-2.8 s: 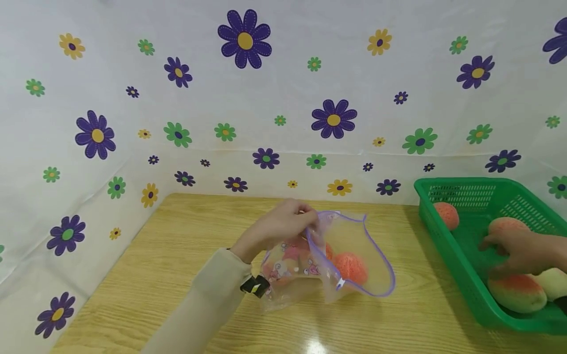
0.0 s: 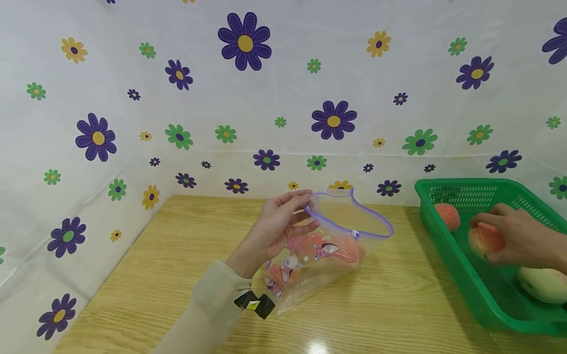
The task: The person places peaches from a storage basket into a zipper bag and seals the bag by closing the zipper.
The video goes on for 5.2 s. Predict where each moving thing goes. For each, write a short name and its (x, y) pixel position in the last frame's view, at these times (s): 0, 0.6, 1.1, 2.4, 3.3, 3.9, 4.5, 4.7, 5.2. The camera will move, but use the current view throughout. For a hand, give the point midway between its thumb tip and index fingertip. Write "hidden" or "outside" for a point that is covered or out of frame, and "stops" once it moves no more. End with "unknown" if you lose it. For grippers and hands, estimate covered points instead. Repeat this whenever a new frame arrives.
red and yellow peach: (487, 242) (480, 225) (471, 221) (417, 211) (369, 218) (350, 232) (344, 229) stops
right hand: (458, 239) (451, 228) (442, 222) (392, 217) (348, 225) (333, 235) (328, 230) (328, 230) (349, 247)

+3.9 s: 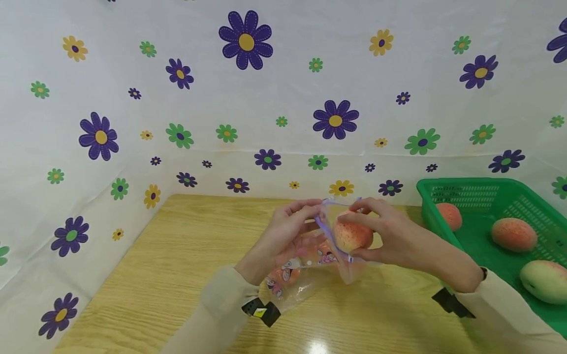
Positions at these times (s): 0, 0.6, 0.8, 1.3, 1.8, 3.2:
clear zipper bag with purple rim: (316, 257) (315, 257) (315, 256) (320, 254) (320, 241) (330, 240)
red and yellow peach: (353, 233) (347, 230) (343, 230) (343, 227) (327, 223) hidden
left hand: (308, 202) (303, 205) (300, 205) (300, 204) (298, 177) (296, 185)
right hand: (335, 235) (329, 230) (330, 230) (350, 247) (369, 234) (436, 209)

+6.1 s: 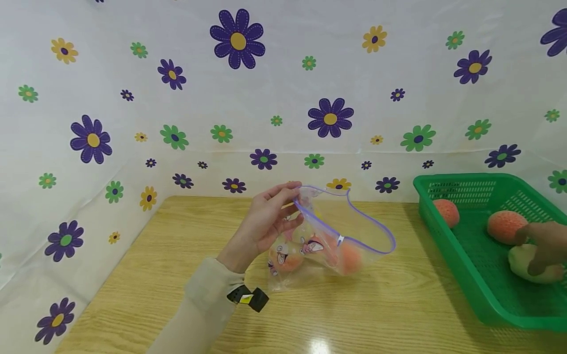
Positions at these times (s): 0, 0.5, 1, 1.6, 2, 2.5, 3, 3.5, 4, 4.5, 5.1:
pale yellow-green peach: hidden (500, 251) (497, 242) (493, 231) (500, 222) (496, 212) (475, 205) (451, 204) (434, 204) (410, 207) (383, 210)

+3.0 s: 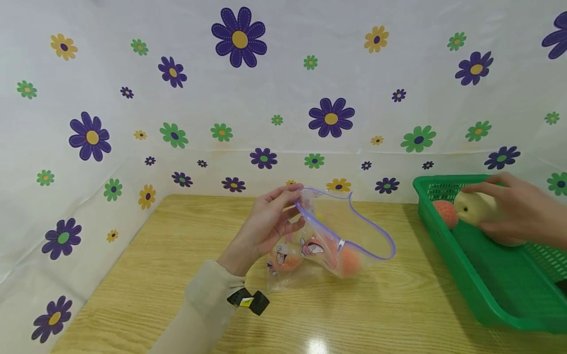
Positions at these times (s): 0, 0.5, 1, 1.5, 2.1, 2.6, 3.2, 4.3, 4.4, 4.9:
pale yellow-green peach: (475, 206) (452, 204) (435, 204) (412, 207) (386, 210) (356, 220) (336, 229) (320, 230) stops
left hand: (291, 189) (292, 190) (291, 190) (292, 191) (292, 191) (292, 193) (293, 192) (278, 186) stops
right hand: (451, 208) (427, 208) (412, 210) (390, 215) (366, 217) (338, 225) (321, 235) (381, 207) (385, 206) (414, 192)

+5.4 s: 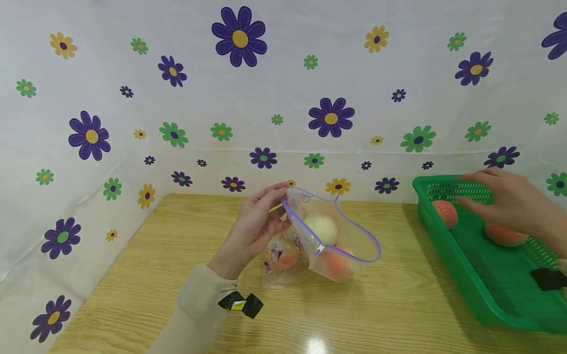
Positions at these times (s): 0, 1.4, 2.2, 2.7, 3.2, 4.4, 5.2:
speckled pink and cream peach: (506, 233) hidden hidden hidden hidden (446, 200) (405, 207)

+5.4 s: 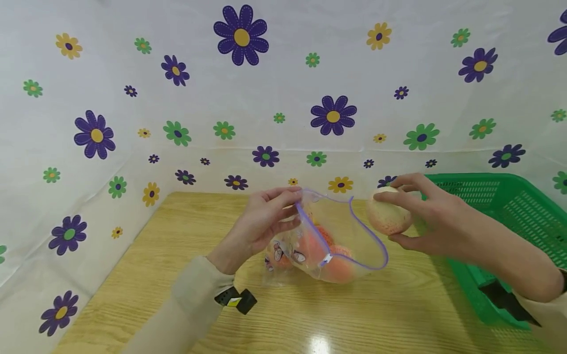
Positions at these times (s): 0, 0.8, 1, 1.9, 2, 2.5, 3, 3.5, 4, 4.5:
speckled pink and cream peach: (389, 211) (346, 233) (345, 222) (339, 227) (339, 228) (339, 228) (337, 229) (335, 232) (334, 235) (334, 237)
left hand: (291, 192) (302, 202) (303, 200) (293, 186) (293, 186) (292, 189) (291, 190) (291, 195) (288, 201) (289, 202)
right hand: (369, 220) (330, 238) (327, 228) (374, 200) (386, 193) (412, 187) (430, 195) (427, 209) (426, 212) (428, 220)

